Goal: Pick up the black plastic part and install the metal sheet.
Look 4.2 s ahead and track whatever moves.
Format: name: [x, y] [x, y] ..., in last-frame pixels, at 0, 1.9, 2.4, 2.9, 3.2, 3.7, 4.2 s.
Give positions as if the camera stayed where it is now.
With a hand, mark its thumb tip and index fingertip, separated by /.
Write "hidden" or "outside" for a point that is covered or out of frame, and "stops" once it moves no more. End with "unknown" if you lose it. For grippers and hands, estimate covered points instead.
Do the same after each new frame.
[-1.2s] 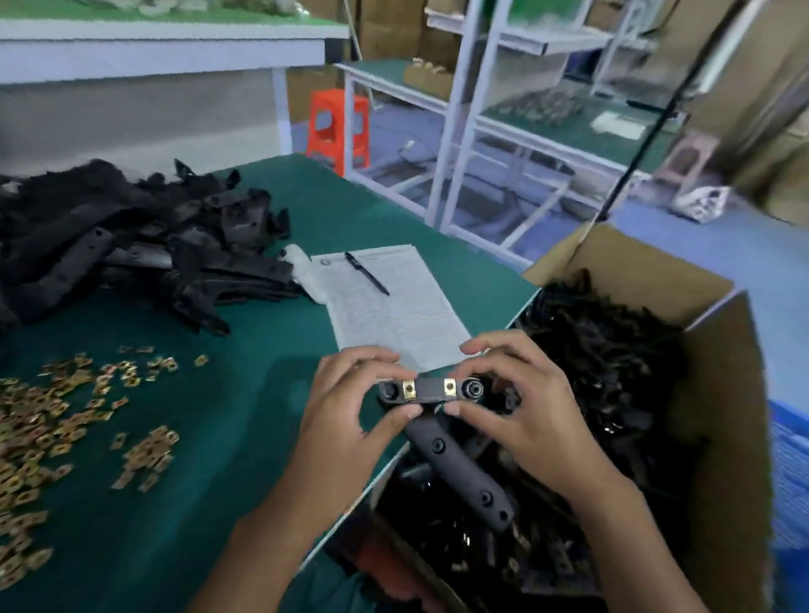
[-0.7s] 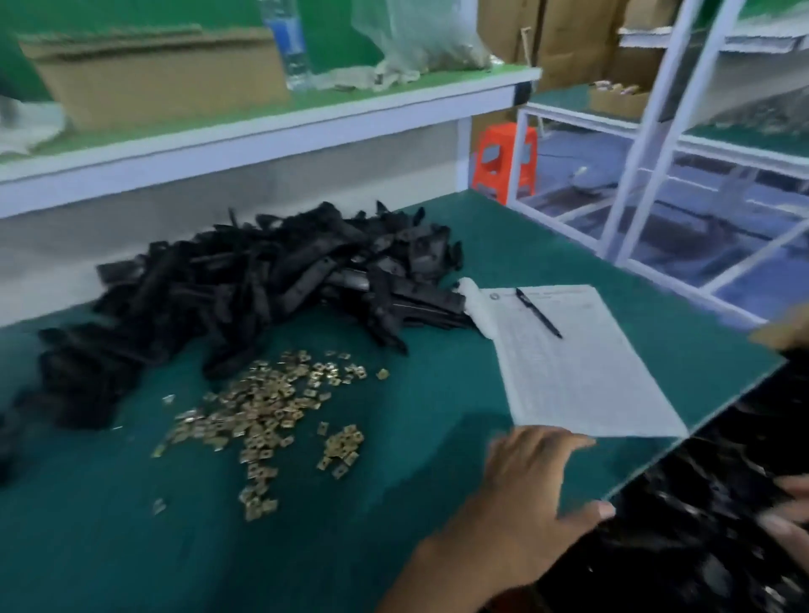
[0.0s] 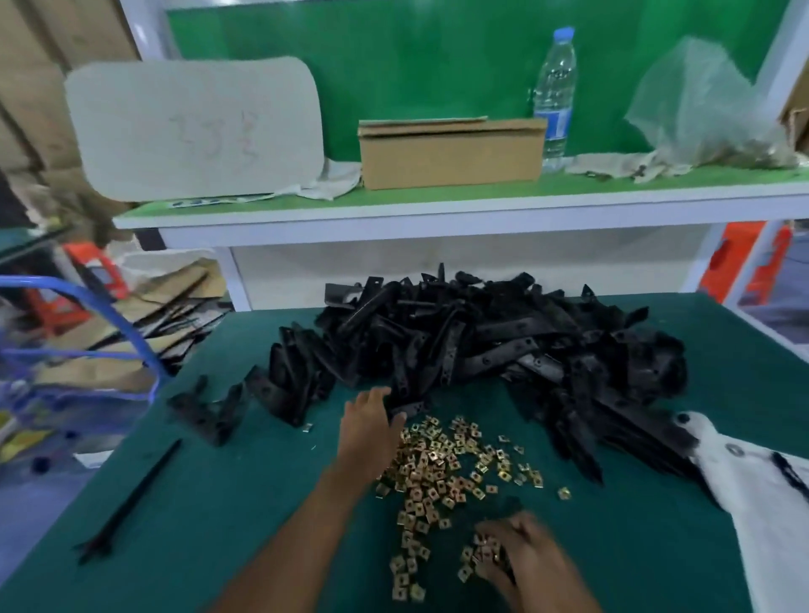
black plastic bracket: [402, 407] hidden [416, 552] [440, 555] [460, 535] [442, 542] [452, 540]
brass metal clip: hidden [479, 451] [484, 456] [477, 460] [474, 461] [481, 461] [488, 468]
right hand: [468, 539]/[466, 493] [479, 464]/[478, 459] [485, 456]/[474, 454] [480, 461]/[478, 463] [477, 458]/[475, 462] [482, 453]/[478, 454] [487, 461]/[486, 466]

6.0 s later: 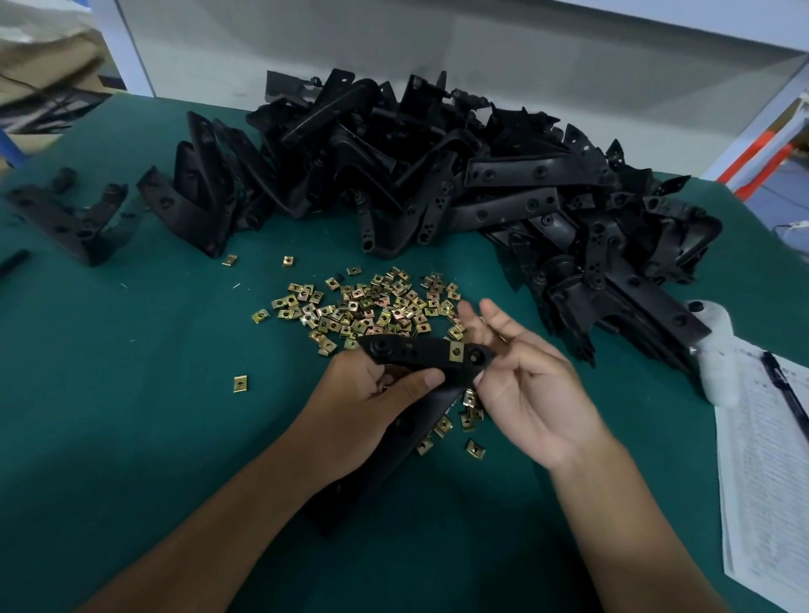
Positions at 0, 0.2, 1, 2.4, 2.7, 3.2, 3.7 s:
black plastic bracket: [407, 415] [412, 421] [433, 438] [429, 434] [421, 430] [393, 370] [408, 379]
brass metal clip: [456, 351] [459, 356] [493, 385] [492, 391] [467, 355] [428, 301] [451, 316]
brass metal clip: hidden [485, 336] [495, 334] [451, 358] [444, 357] [383, 304] [402, 316]
left hand: [437, 372]/[452, 359] [439, 378]/[454, 356] [451, 391]/[464, 384] [452, 384]/[441, 348] [446, 377]/[447, 334] [386, 320]/[389, 304] [409, 333]/[410, 306]
right hand: [485, 361]/[468, 307] [484, 349]/[476, 298] [497, 311]/[490, 339] [467, 349]/[448, 347] [450, 356]/[439, 344] [512, 362]/[495, 324] [442, 354]/[439, 332]

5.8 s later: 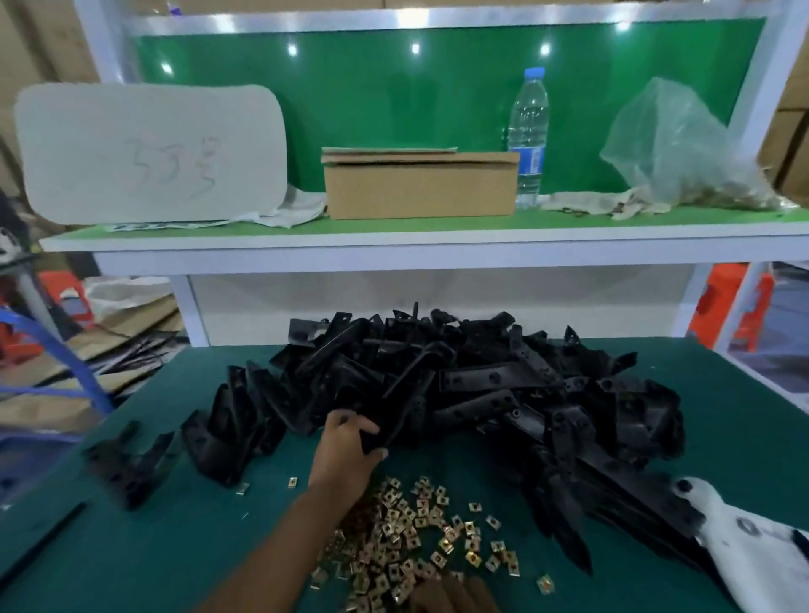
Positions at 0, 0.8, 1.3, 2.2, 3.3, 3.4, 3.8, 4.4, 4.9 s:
black plastic bracket: [392, 411] [270, 608] outside outside outside outside outside outside outside
brass metal clip: hidden hidden hidden hidden [414, 565] [414, 562] [409, 572] [387, 601] [383, 604]
left hand: [384, 449]/[375, 429] [288, 557]/[294, 511] [288, 589]/[293, 575] outside/[319, 612] outside outside outside outside outside
right hand: outside outside outside [398, 584]/[389, 567] [416, 565]/[393, 554] [419, 563]/[392, 553] [408, 589]/[395, 546] [393, 603]/[393, 595] [391, 610]/[393, 604]

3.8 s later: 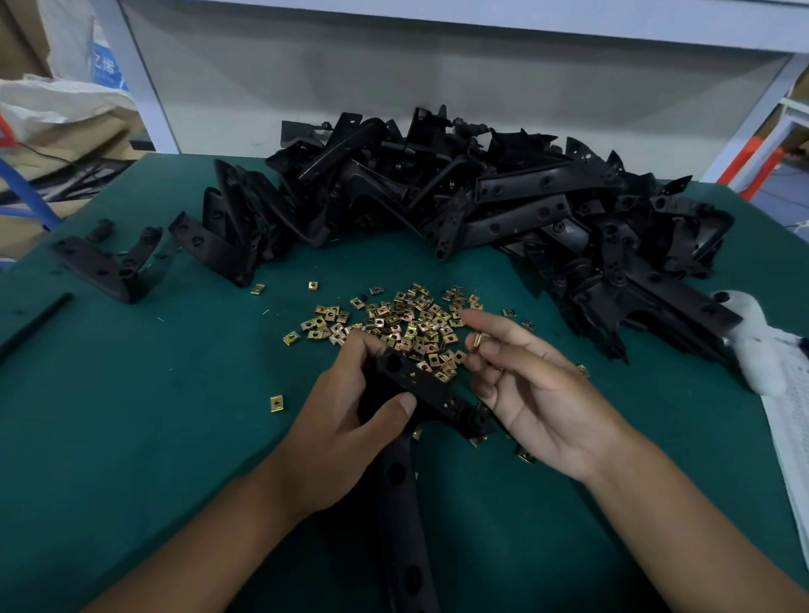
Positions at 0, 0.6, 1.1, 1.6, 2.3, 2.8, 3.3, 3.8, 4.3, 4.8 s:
black plastic bracket: [398, 455] [415, 464] [415, 467] [421, 466] [431, 434] [412, 437] [411, 439] [406, 444] [405, 448] [397, 440]
brass metal clip: [477, 341] [454, 365] [449, 368] [448, 371] [418, 349] [417, 366] [420, 368] [417, 367] [419, 368] [404, 349]
brass metal clip: hidden hidden hidden hidden hidden [477, 347] [473, 351] [469, 375] [461, 383] [446, 377]
left hand: [412, 393]/[398, 380] [436, 398]/[431, 380] [436, 399]/[429, 382] [440, 404]/[423, 388] [414, 374]/[413, 366] [416, 395]/[411, 372] [421, 400]/[409, 375] [432, 400]/[406, 375] [434, 403]/[405, 374] [419, 384]/[392, 361]
right hand: [478, 354]/[457, 321] [461, 367]/[461, 359] [460, 371]/[458, 369] [449, 362]/[446, 371] [485, 377]/[469, 321] [480, 349]/[465, 313] [475, 351]/[465, 322] [463, 361]/[474, 368] [456, 371]/[463, 381] [467, 354]/[449, 371]

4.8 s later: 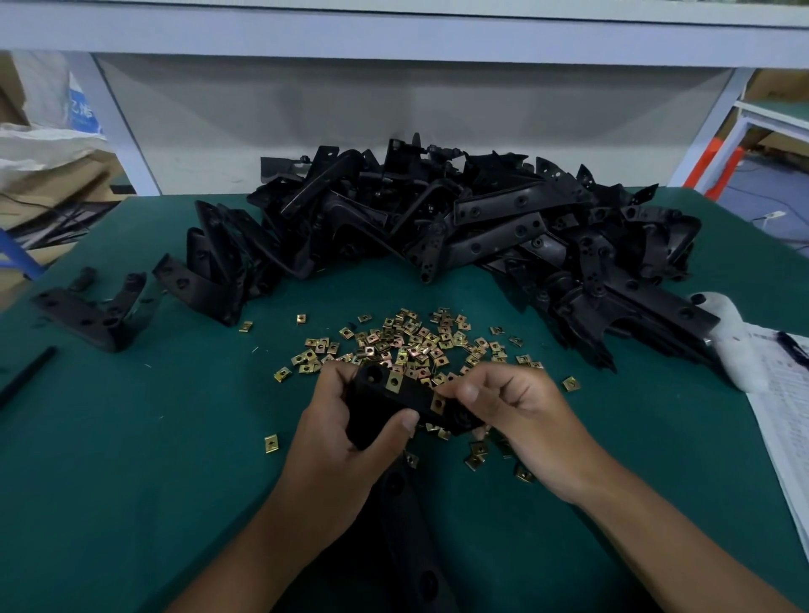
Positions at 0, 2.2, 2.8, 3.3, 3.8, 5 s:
black plastic bracket: hidden [520, 196] [520, 196] [460, 222] [238, 157] [412, 440]
black plastic bracket: hidden hidden hidden hidden [357, 348] [311, 383]

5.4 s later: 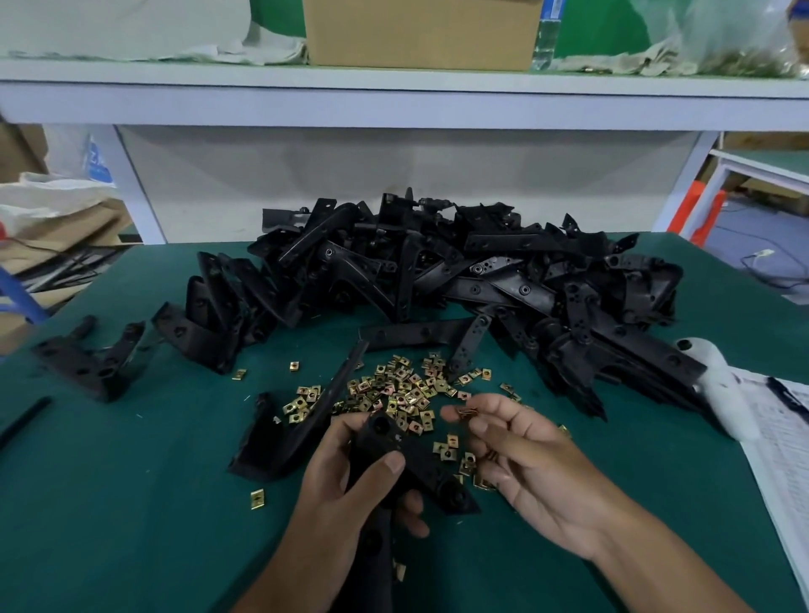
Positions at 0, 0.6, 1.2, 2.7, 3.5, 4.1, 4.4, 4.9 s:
black plastic bracket: [377, 506] [379, 514] [401, 526] [403, 529] [380, 510] [384, 514] [389, 528] [392, 533]
brass metal clip: [465, 412] [466, 421] [455, 440] [441, 450] [398, 425] [402, 429] [404, 434] [408, 436]
brass metal clip: hidden hidden hidden hidden [475, 436] [466, 436] [454, 445] [449, 457]
left hand: [408, 468]/[394, 441] [415, 461]/[396, 457] [435, 468]/[422, 448] [436, 475]/[426, 450] [399, 447]/[408, 445] [401, 449]/[402, 439] [423, 477]/[405, 441] [435, 475]/[415, 443]
right hand: [473, 429]/[459, 412] [467, 426]/[450, 409] [456, 430]/[454, 438] [456, 437]/[445, 451] [471, 458]/[453, 408] [471, 428]/[461, 423] [462, 443]/[457, 438] [452, 451]/[449, 451]

